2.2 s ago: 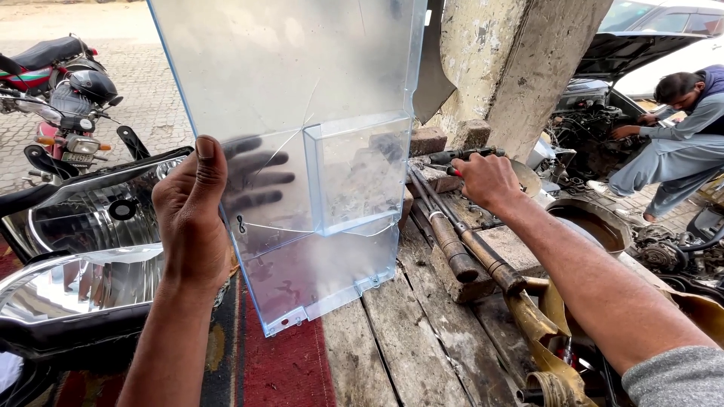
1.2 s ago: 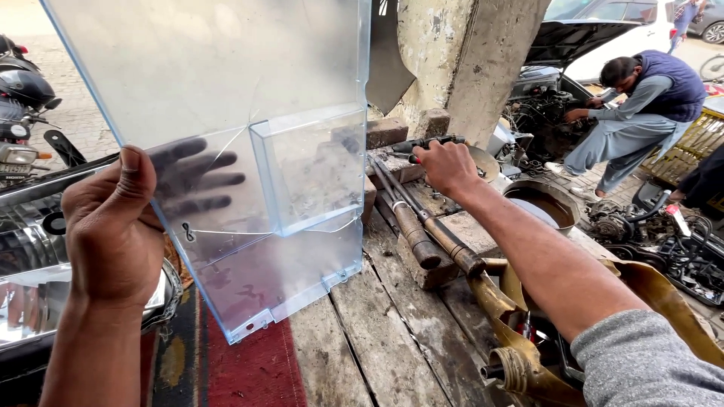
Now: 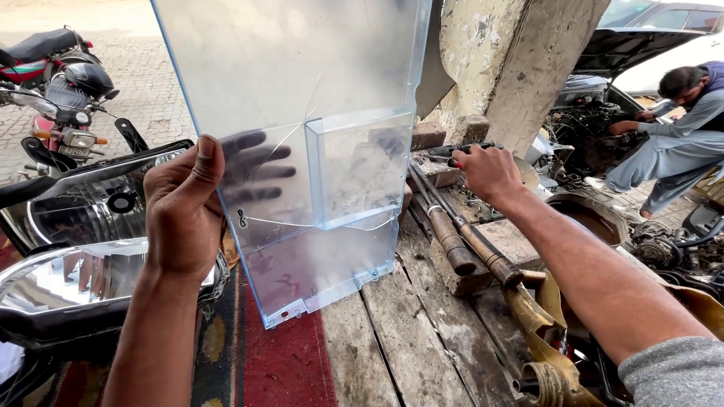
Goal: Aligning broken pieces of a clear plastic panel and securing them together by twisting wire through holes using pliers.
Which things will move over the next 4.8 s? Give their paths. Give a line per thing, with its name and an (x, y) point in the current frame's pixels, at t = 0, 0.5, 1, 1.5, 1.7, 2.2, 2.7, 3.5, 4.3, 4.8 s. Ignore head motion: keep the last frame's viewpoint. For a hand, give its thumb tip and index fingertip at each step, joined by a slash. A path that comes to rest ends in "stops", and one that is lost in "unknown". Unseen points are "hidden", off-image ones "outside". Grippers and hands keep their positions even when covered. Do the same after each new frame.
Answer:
red-handled needle-nose pliers: (455, 162) (454, 161) (454, 161) (454, 164) (454, 162) (453, 162) (453, 162) (453, 163) (451, 162) (462, 119)
right hand: (466, 165)/(455, 155) (459, 163)/(462, 152) (468, 158)/(476, 160) (462, 162)/(476, 159) (463, 160)/(475, 157) (467, 156)/(473, 156) (457, 162)/(473, 155) (464, 160)/(473, 156) (459, 162)/(471, 158) (467, 134)/(474, 131)

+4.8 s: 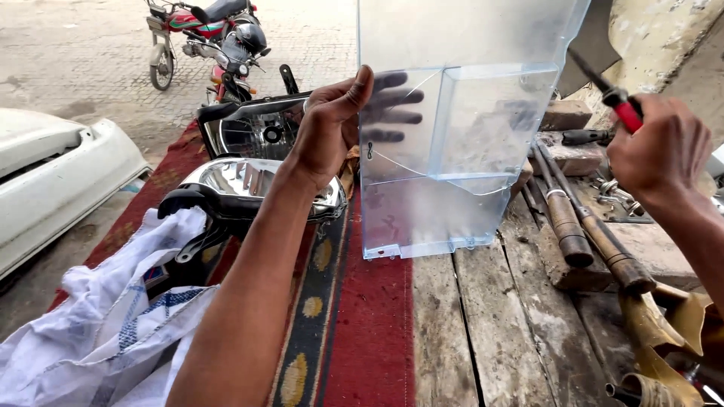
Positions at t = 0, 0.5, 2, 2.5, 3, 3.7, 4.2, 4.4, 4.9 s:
clear blue-edged plastic panel: (445, 77) (452, 76) (459, 79) (461, 81) (462, 83) stops
red-handled needle-nose pliers: (617, 99) (507, 169) (446, 188) (449, 187) (448, 189) (455, 193) (452, 190) (453, 187) (458, 185)
left hand: (369, 74)/(407, 78) (371, 74)/(411, 81) (379, 91)/(413, 87) (382, 92)/(414, 87) (384, 95)/(417, 89) stops
right hand: (618, 118)/(629, 116) (518, 178)/(516, 154) (447, 201)/(448, 182) (449, 201)/(449, 180) (455, 198)/(450, 181) (475, 211)/(454, 176) (467, 207)/(450, 177) (471, 201)/(453, 178) (477, 195)/(457, 179)

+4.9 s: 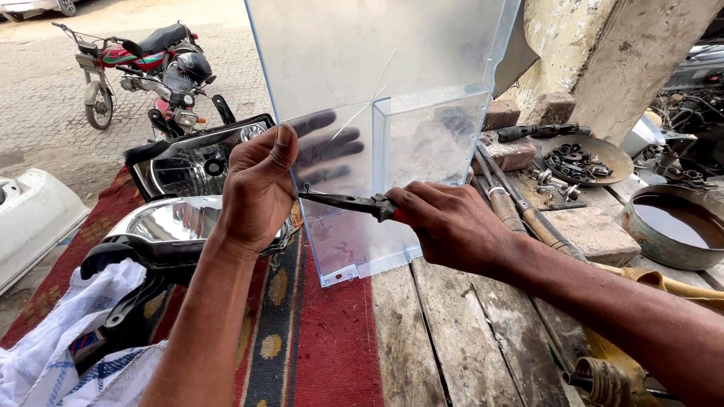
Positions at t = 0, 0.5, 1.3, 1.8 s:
red-handled needle-nose pliers: (387, 208) (385, 214) (408, 326) (415, 330)
left hand: (290, 134)/(334, 119) (290, 136)/(333, 120) (295, 132)/(321, 140) (292, 126)/(327, 119)
right hand: (414, 212)/(391, 198) (407, 212)/(390, 201) (427, 330)/(425, 315) (587, 144)/(607, 172)

